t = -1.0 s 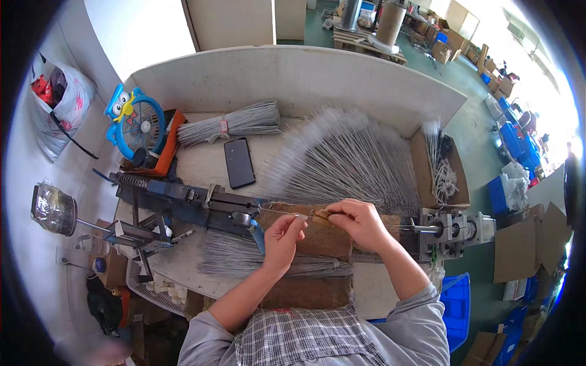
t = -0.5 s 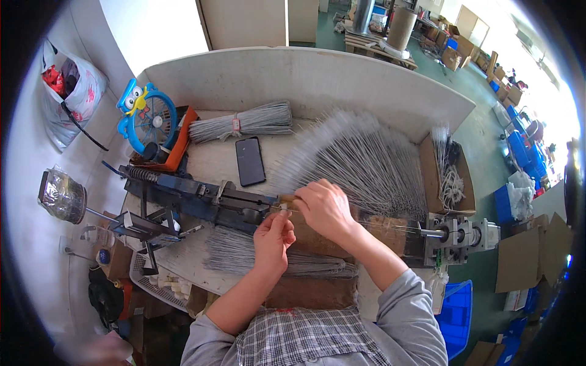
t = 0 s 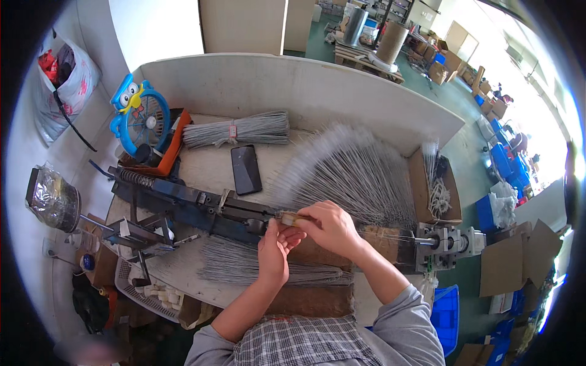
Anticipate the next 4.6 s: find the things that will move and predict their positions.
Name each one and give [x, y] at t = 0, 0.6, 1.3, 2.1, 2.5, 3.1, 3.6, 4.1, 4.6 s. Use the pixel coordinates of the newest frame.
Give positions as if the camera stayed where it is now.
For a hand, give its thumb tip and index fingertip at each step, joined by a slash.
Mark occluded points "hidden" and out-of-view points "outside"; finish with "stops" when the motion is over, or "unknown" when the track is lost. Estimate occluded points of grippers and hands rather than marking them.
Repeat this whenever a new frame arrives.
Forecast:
blue wrapped lever handle: [279, 245] [279, 245] [279, 245] [279, 245] [279, 245] [279, 245] [279, 245] [284, 246] [238, 232]
white bristle tuft: [287, 221] [289, 220] [291, 225] [290, 222] [296, 223] [305, 220] [305, 220] [305, 220] [309, 243]
left hand: [275, 220]/[293, 223] [282, 225]/[284, 225] [281, 227]/[291, 221] [265, 224]/[286, 218] [263, 224]/[287, 218] [179, 255]/[182, 251] [134, 266]/[143, 267] [264, 249]/[266, 244] [290, 246]/[307, 251]
right hand: [300, 223]/[302, 211] [297, 231]/[294, 218] [295, 243]/[291, 228] [299, 243]/[295, 229] [320, 235]/[319, 226] [337, 276]/[337, 271] [342, 283]/[343, 280] [344, 286]/[341, 282] [346, 283]/[341, 276]

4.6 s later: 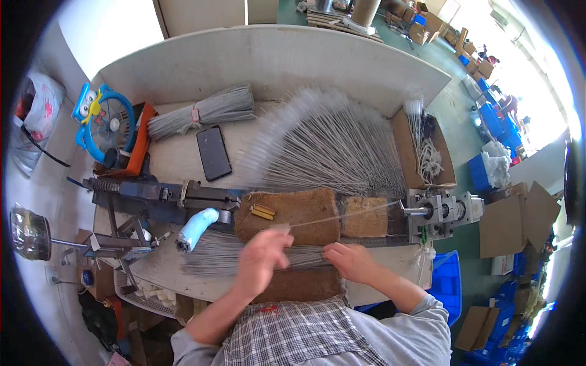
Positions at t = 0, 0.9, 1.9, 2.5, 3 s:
blue wrapped lever handle: [197, 229] [197, 229] [197, 229] [247, 230] [240, 226]
thin wire brush stem: hidden [341, 216] [323, 209] stops
left hand: [262, 233]/[283, 235] [331, 235]/[338, 227] [274, 251]/[274, 245] [261, 232]/[249, 241] [259, 234]/[252, 234]
right hand: [334, 263]/[328, 256] [370, 215]/[369, 209] [277, 215]/[279, 206] [253, 206]/[254, 198] [267, 223]/[265, 212]

